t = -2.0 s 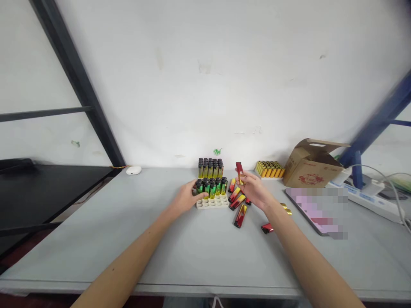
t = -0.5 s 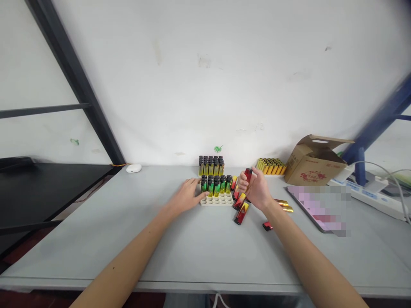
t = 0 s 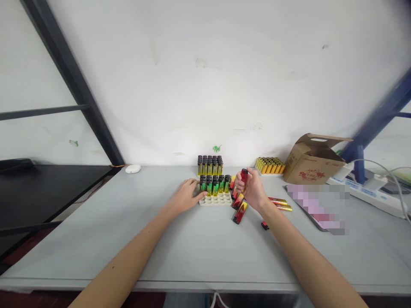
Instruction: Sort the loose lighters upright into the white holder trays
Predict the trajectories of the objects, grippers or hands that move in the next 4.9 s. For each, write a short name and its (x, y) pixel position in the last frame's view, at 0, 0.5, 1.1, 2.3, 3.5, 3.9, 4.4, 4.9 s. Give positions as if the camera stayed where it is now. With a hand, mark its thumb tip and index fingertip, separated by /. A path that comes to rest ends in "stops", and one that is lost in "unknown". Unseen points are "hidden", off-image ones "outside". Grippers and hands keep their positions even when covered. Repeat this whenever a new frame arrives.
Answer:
red and gold lighter: (243, 180) (239, 182) (227, 186) (221, 187) stops
red and gold lighter: (232, 182) (232, 182) (232, 182) (232, 182) (234, 186) (240, 180) (241, 177) (243, 182)
right hand: (244, 168)/(243, 181) (241, 170)/(237, 182) (228, 184)/(226, 181) (238, 183)/(233, 177) (237, 189)/(230, 189) (238, 182)/(234, 179) (238, 170)/(236, 177) (241, 172)/(243, 185)

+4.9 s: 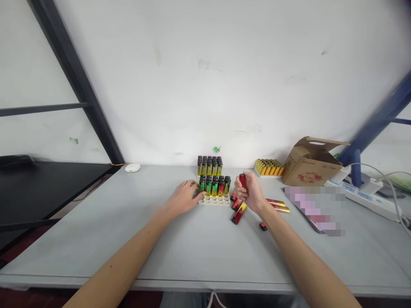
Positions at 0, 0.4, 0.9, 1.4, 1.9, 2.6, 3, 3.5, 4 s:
red and gold lighter: (243, 183) (241, 184) (239, 183) (229, 190) stops
left hand: (204, 193)/(199, 192) (204, 194)/(200, 191) (208, 206)/(204, 186) stops
right hand: (241, 173)/(242, 185) (240, 175)/(242, 187) (240, 174)/(236, 184) (231, 185)/(231, 184) (232, 186)/(229, 183) (263, 178)/(269, 176) (247, 183)/(246, 181) (241, 186)/(240, 177) (249, 169)/(252, 164)

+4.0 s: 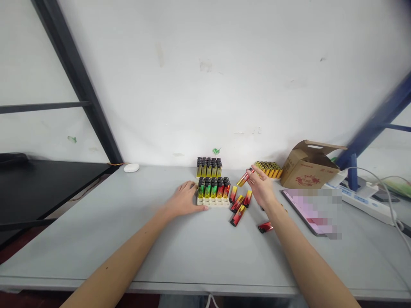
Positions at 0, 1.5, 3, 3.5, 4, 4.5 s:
red and gold lighter: (244, 178) (247, 183) (201, 186) (203, 189) stops
red and gold lighter: (233, 194) (233, 194) (233, 194) (233, 194) (233, 194) (241, 189)
left hand: (208, 208)/(202, 188) (208, 201)/(204, 189) (201, 183)/(201, 182) (204, 187)/(204, 186) (204, 188)/(205, 182) (201, 185)/(202, 179)
right hand: (248, 171)/(252, 166) (247, 171)/(248, 186) (231, 180)/(230, 172) (249, 171)/(246, 174) (242, 184)/(235, 180) (242, 190)/(241, 189)

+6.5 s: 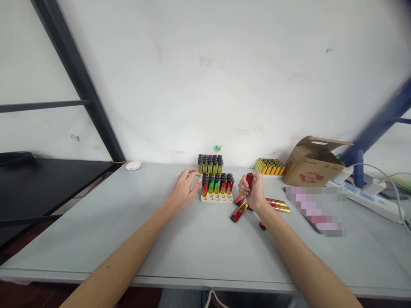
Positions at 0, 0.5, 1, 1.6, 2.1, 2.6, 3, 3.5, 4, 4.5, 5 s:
red and gold lighter: (249, 182) (233, 179) (216, 190) (209, 187) stops
red and gold lighter: (240, 198) (240, 198) (240, 198) (240, 198) (240, 198) (239, 188) (243, 180) (247, 175) (247, 176) (251, 180) (251, 181)
left hand: (199, 180)/(202, 177) (205, 184)/(207, 179) (210, 189)/(212, 187) (207, 187)/(210, 185) (208, 188)/(211, 178) (208, 189)/(208, 179) (203, 183)/(203, 175) stops
right hand: (250, 171)/(249, 186) (229, 182)/(225, 173) (218, 195)/(217, 178) (247, 175)/(243, 172) (245, 193)/(235, 185) (246, 191)/(242, 188) (241, 182)/(243, 181) (245, 172)/(243, 173) (247, 167)/(245, 171) (251, 167)/(252, 182) (252, 167)/(249, 180)

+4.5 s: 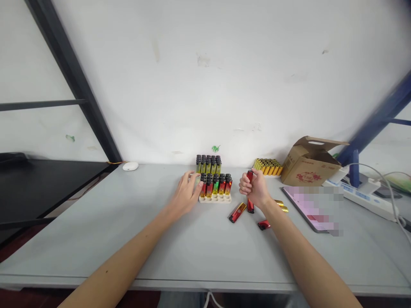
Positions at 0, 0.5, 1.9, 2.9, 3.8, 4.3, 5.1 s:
red and gold lighter: (249, 181) (249, 181) (223, 183) (215, 188) stops
red and gold lighter: (237, 212) (237, 212) (237, 212) (237, 212) (230, 213) (224, 194) (236, 183)
right hand: (249, 167)/(250, 181) (250, 167)/(247, 180) (227, 183)/(226, 179) (220, 189)/(216, 183) (233, 218)/(224, 214) (233, 181)/(225, 182) (235, 172)/(230, 176)

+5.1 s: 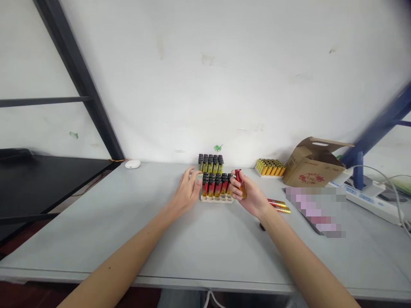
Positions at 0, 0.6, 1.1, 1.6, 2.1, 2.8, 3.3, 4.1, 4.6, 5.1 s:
red and gold lighter: (240, 183) (236, 185) (240, 186) (242, 186) (243, 188) (235, 187) (225, 190) stops
red and gold lighter: (252, 204) (252, 204) (252, 204) (252, 204) (252, 204) (252, 204) (252, 204) (252, 204) (252, 204) (242, 190)
right hand: (238, 173)/(233, 176) (238, 173)/(233, 185) (241, 175)/(242, 190) (242, 175)/(242, 189) (244, 176)/(245, 192) (233, 181)/(229, 182) (228, 189)/(225, 185) (227, 190)/(224, 186) (248, 181)/(246, 181) (243, 192)/(240, 182)

